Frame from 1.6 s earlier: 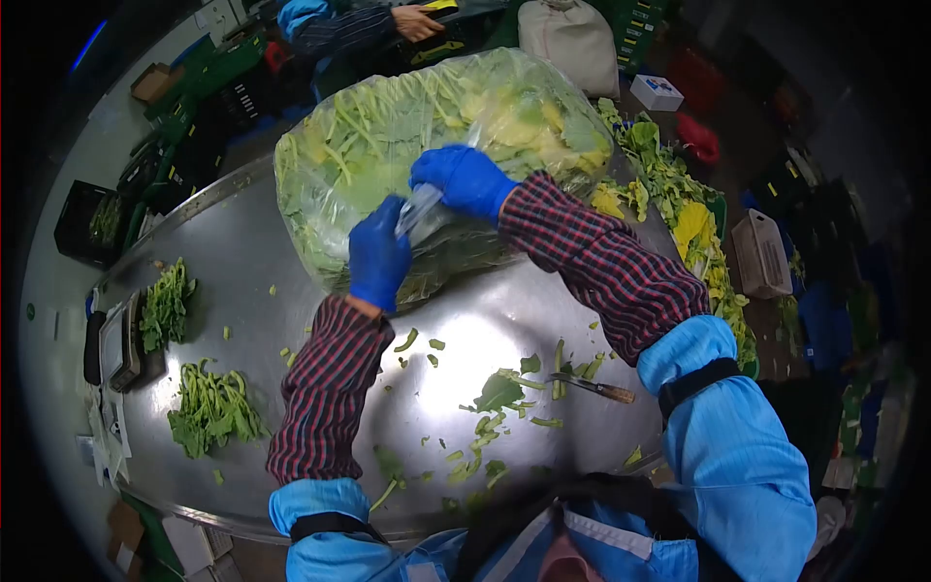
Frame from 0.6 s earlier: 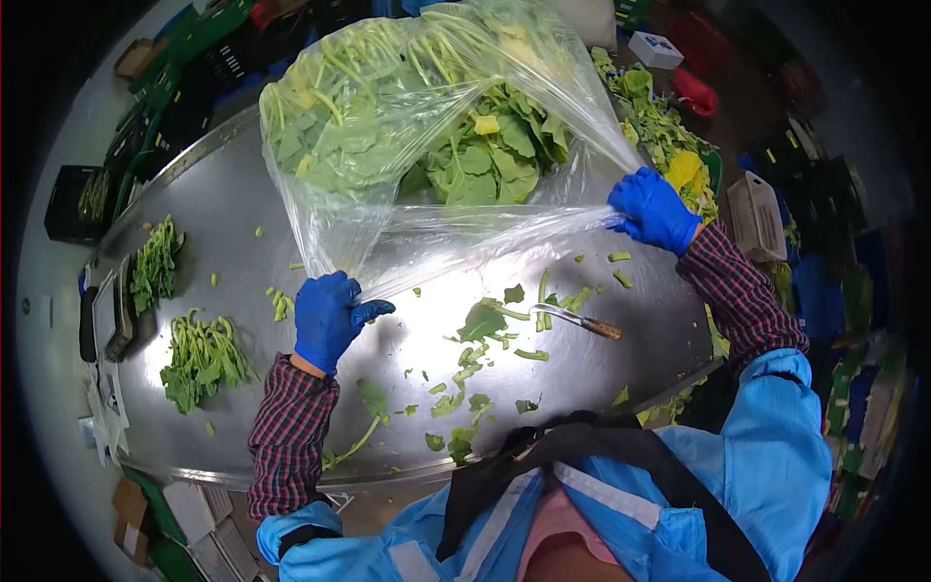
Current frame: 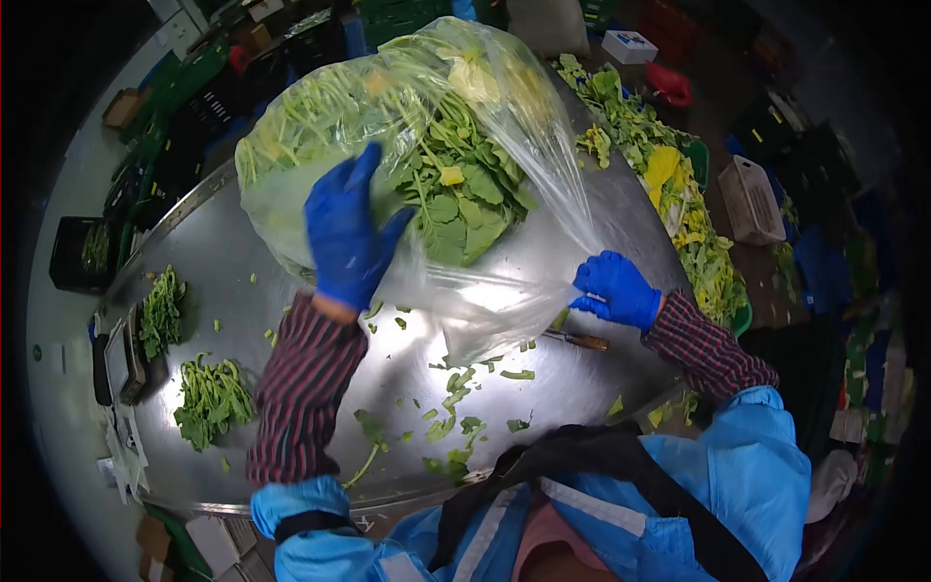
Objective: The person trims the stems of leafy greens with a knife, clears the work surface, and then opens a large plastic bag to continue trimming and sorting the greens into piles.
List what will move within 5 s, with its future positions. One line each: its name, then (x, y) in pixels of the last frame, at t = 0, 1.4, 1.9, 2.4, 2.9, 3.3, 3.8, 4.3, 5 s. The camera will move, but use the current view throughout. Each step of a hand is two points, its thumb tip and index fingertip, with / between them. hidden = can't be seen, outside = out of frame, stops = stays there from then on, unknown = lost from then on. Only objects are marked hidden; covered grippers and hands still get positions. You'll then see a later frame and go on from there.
large clear plastic bag of greens: (407, 160) (404, 156) (387, 166) (387, 155) (399, 166) (390, 164) stops
bunch of green leafy stalks: (458, 175) (458, 175) (458, 175) (458, 175) (458, 175) (375, 168) (394, 182) (481, 271) (583, 313)
left hand: (400, 209)/(374, 150) (268, 176)/(246, 140) (272, 300)/(268, 299) (297, 159)/(298, 150) (245, 129)/(236, 111) (311, 146)/(284, 154) (352, 159)/(315, 133) (518, 298)/(516, 238) (602, 384)/(617, 370)
right hand: (575, 307)/(584, 292) (581, 288)/(573, 278) (406, 123)/(399, 103) (396, 191)/(386, 158) (529, 190)/(510, 172) (313, 124)/(345, 75) (329, 139)/(355, 105) (523, 270)/(522, 228) (708, 298)/(708, 283)

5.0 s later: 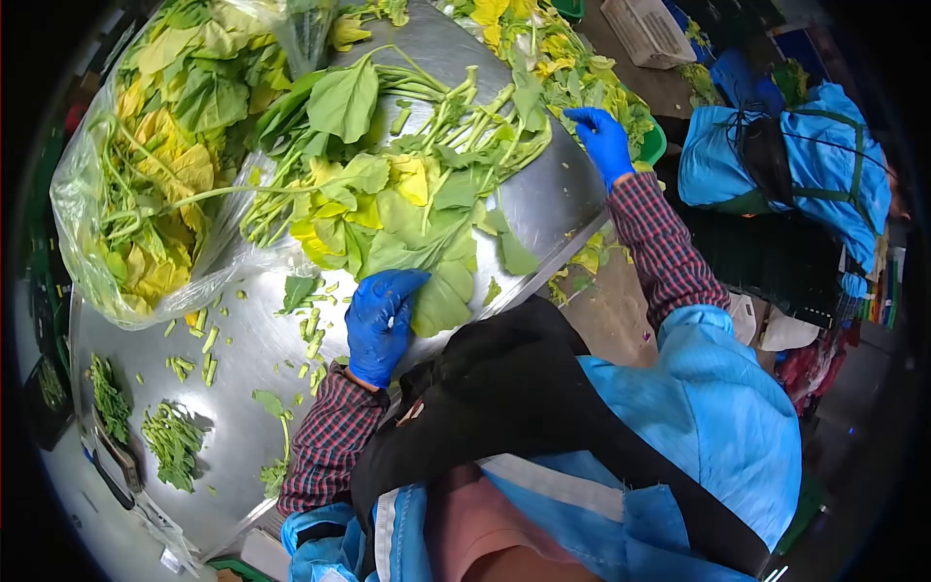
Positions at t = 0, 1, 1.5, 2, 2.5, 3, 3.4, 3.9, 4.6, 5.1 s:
small bundle of green stems: hidden (393, 82) (384, 109) (384, 144) (369, 165) (364, 170) (369, 169) (347, 190) (382, 258) (447, 223)
left hand: (414, 300)/(424, 279) (417, 237)/(415, 209) (444, 145)/(428, 132) (447, 195)/(437, 171) (435, 220)/(446, 196) (419, 207)/(424, 189) (418, 210)/(420, 188) (401, 224)/(399, 205) (415, 229)/(410, 193) (399, 236)/(413, 203)
right hand: (575, 131)/(569, 112) (441, 77)/(450, 82) (458, 169)/(459, 170) (444, 165)/(434, 159) (475, 143)/(473, 117) (423, 173)/(413, 170) (515, 91)/(508, 64) (408, 142)/(350, 88) (440, 190)/(447, 162) (465, 186)/(468, 171)

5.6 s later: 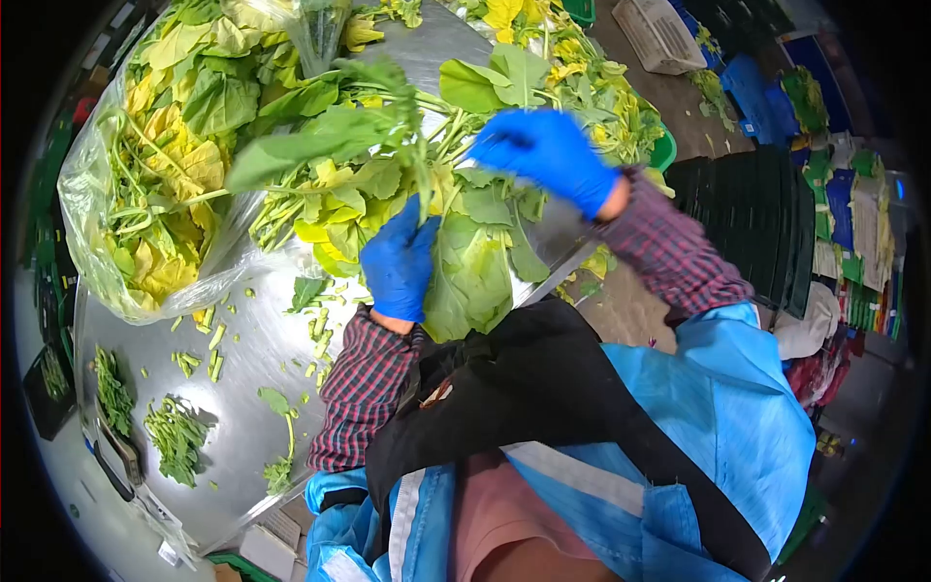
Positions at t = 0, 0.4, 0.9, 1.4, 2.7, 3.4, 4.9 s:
bunch of green leafy stalks: (429, 211) (429, 211) (431, 229) (407, 185) (422, 162) (423, 124) (428, 213)
small bundle of green stems: (407, 160) (382, 176) (252, 308) (260, 364) (265, 218) (375, 159) (259, 248)
left hand: (433, 224)/(419, 202) (419, 226)/(432, 223) (287, 309)/(304, 303) (297, 349)/(312, 339) (330, 237)/(327, 232) (463, 199)/(466, 178) (324, 269)/(311, 242)
right hand: (479, 155)/(489, 140) (427, 209)/(433, 205) (511, 202)/(465, 186) (445, 73)/(458, 50) (456, 253)/(445, 242) (548, 128)/(541, 129) (476, 191)/(456, 184)

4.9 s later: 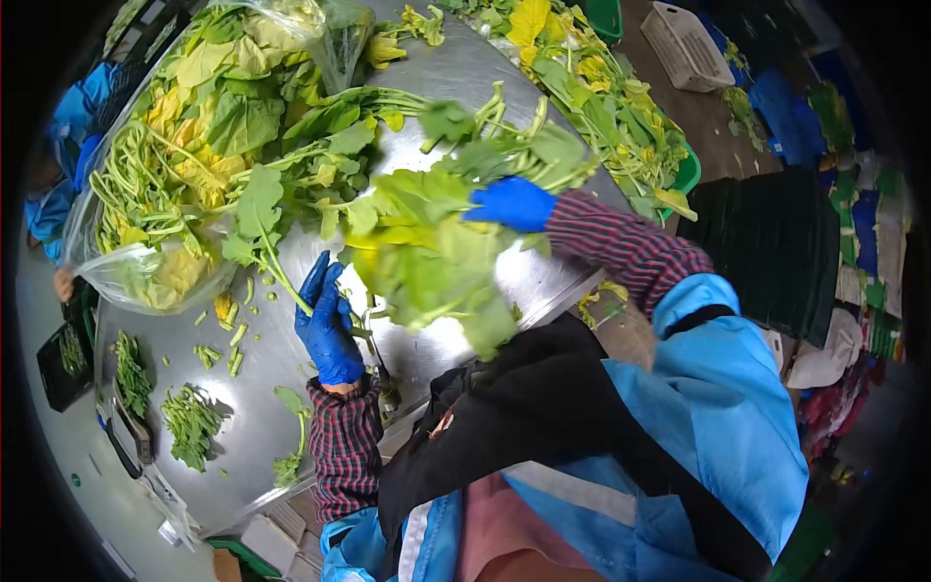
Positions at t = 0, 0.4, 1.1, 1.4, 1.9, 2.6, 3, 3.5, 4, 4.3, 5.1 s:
bunch of green leafy stalks: (444, 233) (600, 125) (624, 144) (624, 144) (624, 144) hidden hidden hidden hidden hidden hidden
small bundle of green stems: (276, 262) (283, 259) (359, 208) (390, 191) (407, 213) (389, 217) (411, 206) (333, 237) (351, 236) (349, 256) (231, 407)
thick branching leafy stalk: (371, 109) (371, 109) (394, 155) (415, 163) (450, 198) (502, 227) (548, 148) (539, 140) hidden hidden hidden
left hand: (336, 285)/(326, 259) (347, 277)/(337, 257) (424, 232)/(423, 216) (459, 219)/(455, 201) (459, 263)/(466, 239) (415, 234)/(434, 218) (421, 246)/(452, 233) (364, 245)/(385, 242) (388, 252)/(404, 247) (377, 285)/(391, 277) (256, 400)/(269, 393)
right hand: (490, 213)/(471, 206) (591, 93)/(589, 79) (484, 203)/(466, 224) (487, 231)/(479, 224) (476, 229)/(465, 215) (483, 245)/(469, 242) (467, 210)/(453, 196) (494, 212)/(486, 210) (419, 217)/(403, 197) (414, 243)/(413, 233) (328, 137)/(322, 92)

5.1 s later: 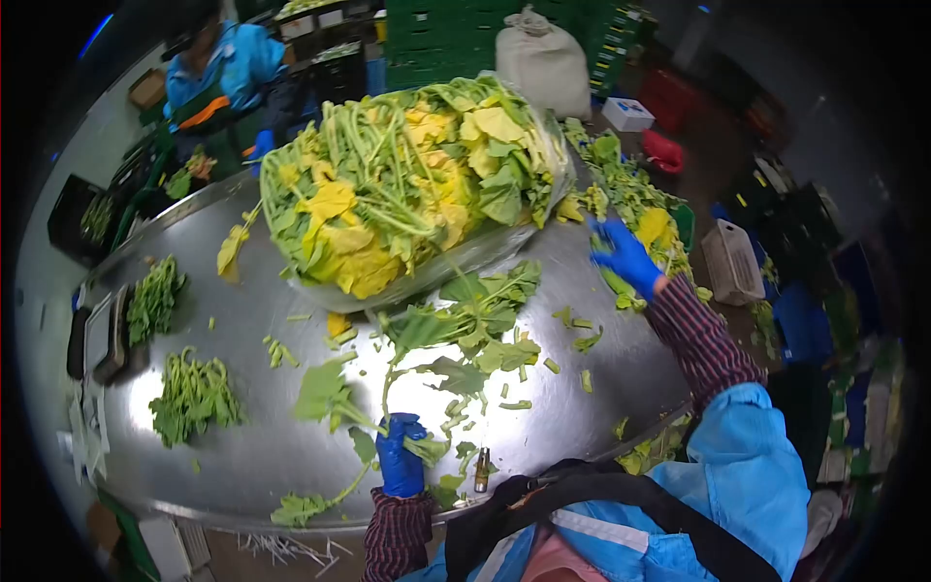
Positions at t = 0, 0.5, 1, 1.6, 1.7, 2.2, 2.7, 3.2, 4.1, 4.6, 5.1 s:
small bundle of green stems: (352, 412) (369, 379) (381, 379) (521, 329) (535, 325) (567, 346) (583, 348) (530, 348) (604, 348) (573, 338) (570, 337)
bunch of green and yellow leafy stalks: (502, 145) (492, 138) (556, 143) (617, 326) (623, 322) (633, 322) (633, 322) (633, 322) (633, 322) (622, 325) (637, 330)
left hand: (396, 419)/(411, 420) (408, 390)/(416, 389) (425, 391)/(433, 389) (557, 351)/(556, 346) (570, 346)/(568, 340) (607, 378)/(601, 367) (607, 382)/(602, 369) (571, 371)/(560, 360) (641, 377)/(636, 367) (603, 364)/(596, 359) (595, 370)/(588, 363)
right hand: (589, 255)/(593, 224) (498, 151)/(523, 109) (604, 134)/(602, 118) (706, 309)/(699, 295) (699, 311)/(694, 297) (603, 377)/(611, 373) (632, 368)/(627, 368) (644, 365)/(647, 360) (646, 364)/(642, 363) (664, 359)/(670, 349) (617, 380)/(612, 363)

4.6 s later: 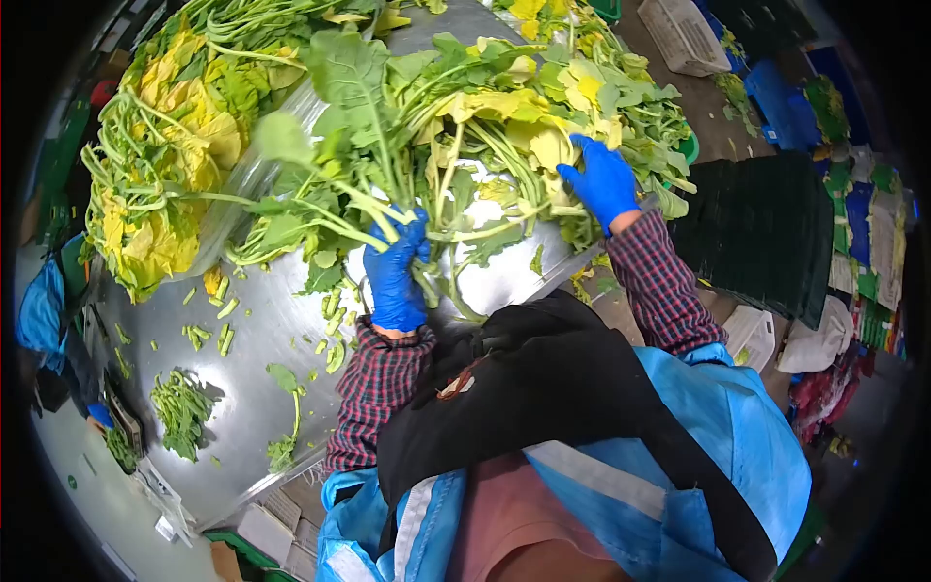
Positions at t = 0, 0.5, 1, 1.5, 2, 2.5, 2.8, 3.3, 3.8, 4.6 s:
small bundle of green stems: (356, 207) (361, 202) (327, 197) (324, 186) (333, 214) (361, 190) (349, 200) (384, 172) (458, 115) (529, 74)
bunch of green and yellow leafy stalks: (487, 131) (501, 136) (503, 134) (554, 96) (543, 120) (555, 101) (563, 100) (607, 72) (621, 92) (623, 83)
left hand: (419, 222)/(412, 215) (416, 230)/(408, 221) (382, 214)/(377, 206) (375, 203)/(371, 185) (401, 233)/(397, 217) (437, 210)/(432, 193) (421, 223)/(419, 209) (456, 200)/(451, 189) (514, 153)/(505, 150) (582, 133)/(580, 126)
right hand: (561, 166)/(569, 149) (474, 223)/(462, 199) (534, 184)/(546, 153) (647, 96)/(657, 73) (496, 170)/(476, 151) (481, 177)/(471, 153) (521, 180)/(528, 164) (639, 130)/(638, 128) (650, 130)/(650, 104) (618, 79)/(594, 62)

